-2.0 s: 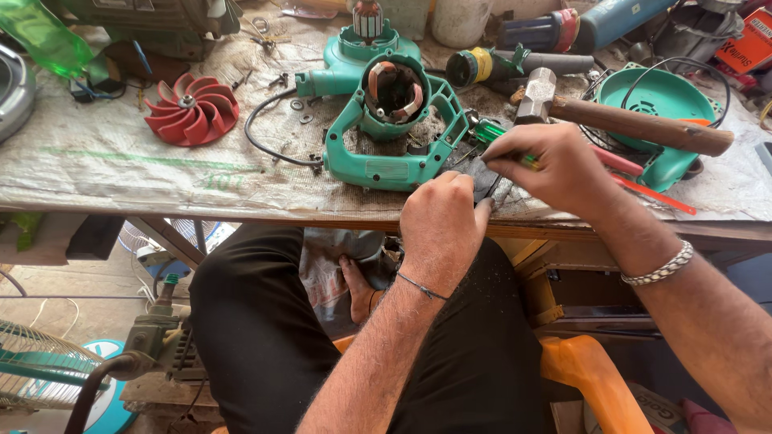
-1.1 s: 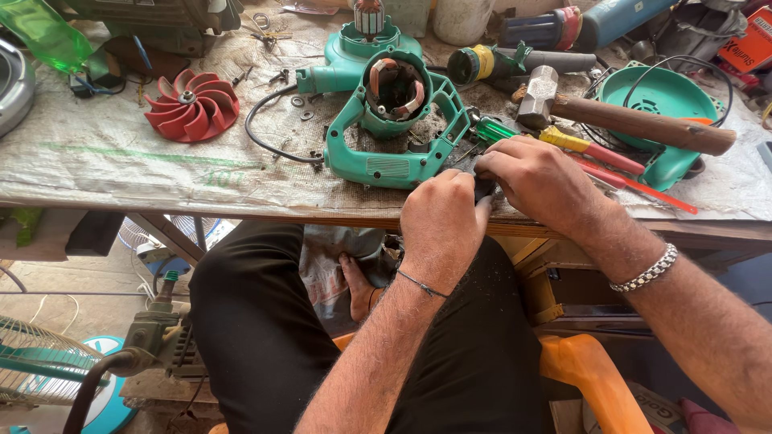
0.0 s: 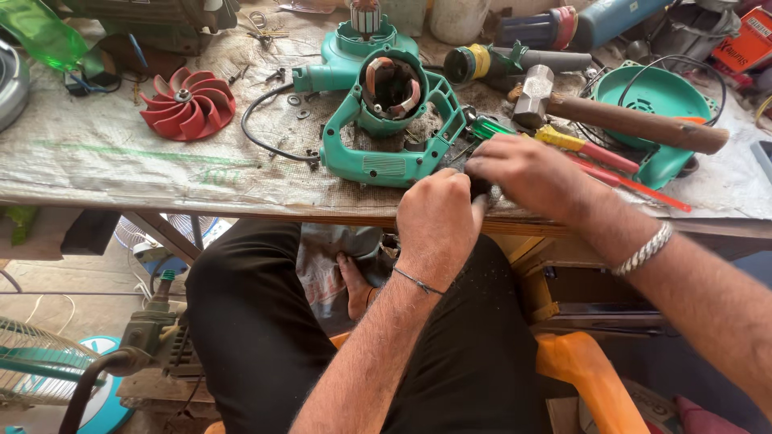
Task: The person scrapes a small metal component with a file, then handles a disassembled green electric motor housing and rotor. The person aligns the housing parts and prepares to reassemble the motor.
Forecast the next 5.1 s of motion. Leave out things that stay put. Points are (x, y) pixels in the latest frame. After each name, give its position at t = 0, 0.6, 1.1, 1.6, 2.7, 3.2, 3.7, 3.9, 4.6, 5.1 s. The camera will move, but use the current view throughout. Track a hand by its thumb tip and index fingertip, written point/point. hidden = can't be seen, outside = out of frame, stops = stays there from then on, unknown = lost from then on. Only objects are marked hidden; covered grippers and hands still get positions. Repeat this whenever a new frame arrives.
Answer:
right hand: (492, 172)/(468, 162) (491, 170)/(470, 163) (488, 175)/(470, 170) (491, 155)/(487, 151) (515, 148)/(504, 139) (503, 158)/(496, 147) (509, 167)/(484, 155) (506, 165)/(484, 160) (497, 174)/(476, 170) (495, 178)/(474, 172)

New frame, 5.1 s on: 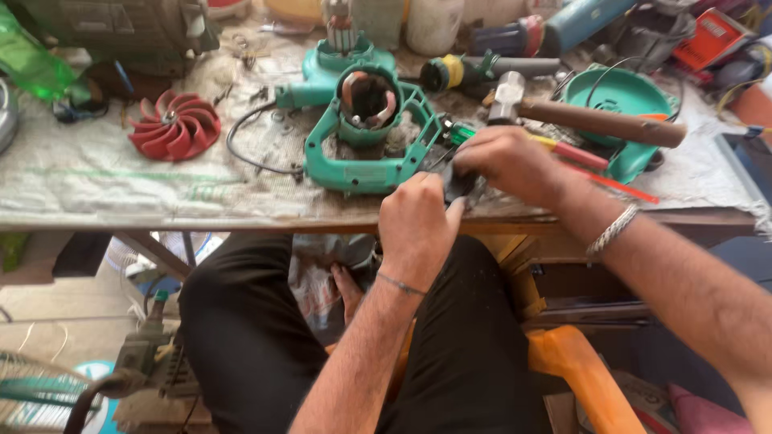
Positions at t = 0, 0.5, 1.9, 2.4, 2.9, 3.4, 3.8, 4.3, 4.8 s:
left hand: (463, 203)/(440, 196) (480, 191)/(458, 160) (481, 176)/(482, 159) (479, 176)/(486, 164) (477, 173)/(481, 165) (469, 174)/(481, 163) (468, 174)/(481, 163) (461, 177)/(456, 163) (465, 208)/(441, 205)
right hand: (475, 181)/(454, 176) (498, 159)/(488, 147) (496, 169)/(498, 157) (495, 177)/(499, 165) (486, 173)/(495, 167) (489, 171)/(496, 162) (490, 168)/(495, 154) (495, 169)/(497, 155) (481, 178)/(464, 170)

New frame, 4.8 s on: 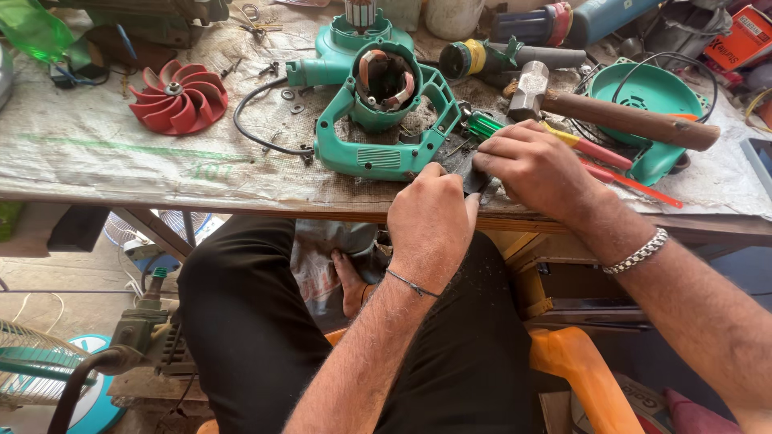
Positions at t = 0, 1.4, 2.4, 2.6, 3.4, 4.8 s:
left hand: (478, 201)/(453, 197) (478, 200)/(456, 195) (476, 197)/(455, 196) (475, 197)/(453, 196) (476, 202)/(456, 200) (496, 170)/(494, 134)
right hand: (496, 170)/(479, 162) (482, 179)/(473, 170) (503, 164)/(482, 167) (488, 165)/(466, 162) (503, 176)/(476, 170) (501, 153)/(500, 145)

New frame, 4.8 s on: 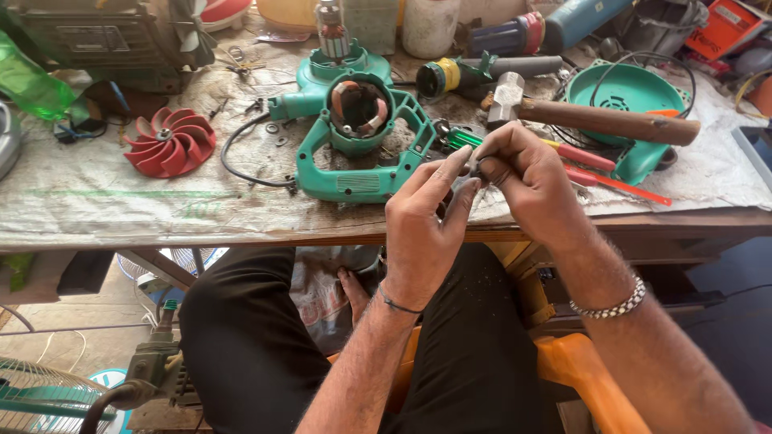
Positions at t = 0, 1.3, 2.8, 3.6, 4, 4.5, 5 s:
small dark metal component (carbon brush): (475, 170) (475, 190) (478, 191) (481, 197) (480, 192) (481, 194) (470, 189)
left hand: (474, 184)/(468, 149) (465, 191)/(466, 187) (470, 197)/(463, 184) (469, 197)/(465, 181) (474, 203)/(470, 184) (470, 201)/(465, 177) (461, 196)/(458, 171)
right hand: (482, 165)/(480, 158) (487, 223)/(488, 185) (509, 170)/(513, 201) (480, 197)/(489, 185) (484, 193)/(490, 186) (487, 189)/(492, 198) (478, 194)/(482, 179)

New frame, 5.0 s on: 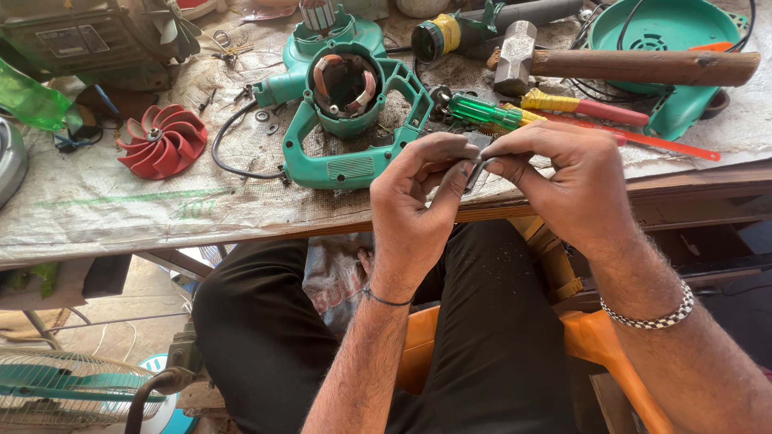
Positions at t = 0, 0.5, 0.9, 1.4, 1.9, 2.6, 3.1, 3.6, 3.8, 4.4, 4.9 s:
small dark metal component (carbon brush): (479, 160) (500, 135) (504, 131) (502, 133) (509, 125) (510, 137) (449, 120) (394, 144) (389, 144) hidden hidden
green motor housing with handle and copper coils: (351, 122) (351, 122) (351, 122) (351, 122) (362, 101) (379, 119) (391, 97) (375, 107) (376, 111) (377, 117) (377, 127)
left hand: (468, 169)/(463, 141) (406, 170)/(346, 118) (407, 176)/(306, 102) (348, 191)/(306, 110) (368, 111)/(352, 98) (366, 179)/(363, 144) (385, 77)/(361, 49) (360, 115)/(372, 94) (361, 134)/(371, 117) (385, 184)/(364, 121) (374, 215)/(363, 143)
right hand: (488, 164)/(492, 147) (514, 138)/(515, 127) (517, 137)/(521, 125) (518, 135)/(519, 126) (520, 131)/(525, 122) (527, 138)/(533, 133) (461, 127)/(457, 111) (403, 145)/(408, 128) (408, 138)/(397, 127) (404, 163)/(429, 134) (408, 184)/(434, 158)

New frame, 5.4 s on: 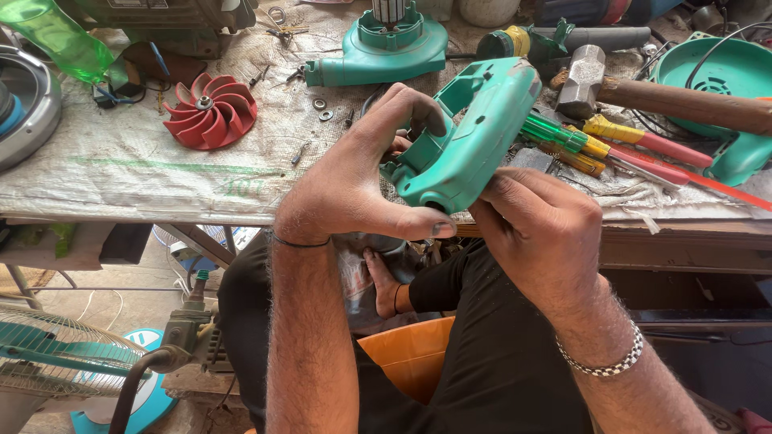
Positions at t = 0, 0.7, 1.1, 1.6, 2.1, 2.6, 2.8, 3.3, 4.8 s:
small dark metal component (carbon brush): hidden hidden hidden hidden (496, 130) (594, 123) (576, 113) (539, 142) hidden
green motor housing with handle and copper coils: (464, 135) (454, 135) (434, 127) (432, 126) (427, 101) (445, 109) (450, 113) stops
left hand: (442, 227)/(439, 132) (438, 241)/(436, 93) (424, 225)/(421, 92) (421, 219)/(416, 91) (419, 167)/(423, 69) (435, 210)/(458, 97) (436, 213)/(477, 97) (530, 147)/(542, 127) (320, 111)/(307, 101)
right hand: (471, 194)/(477, 182) (465, 193)/(461, 176) (442, 185)/(444, 168) (443, 180)/(445, 168) (507, 136)/(510, 125) (608, 120)/(631, 101) (592, 116)/(618, 97) (551, 151)/(575, 131) (398, 61)/(395, 31)

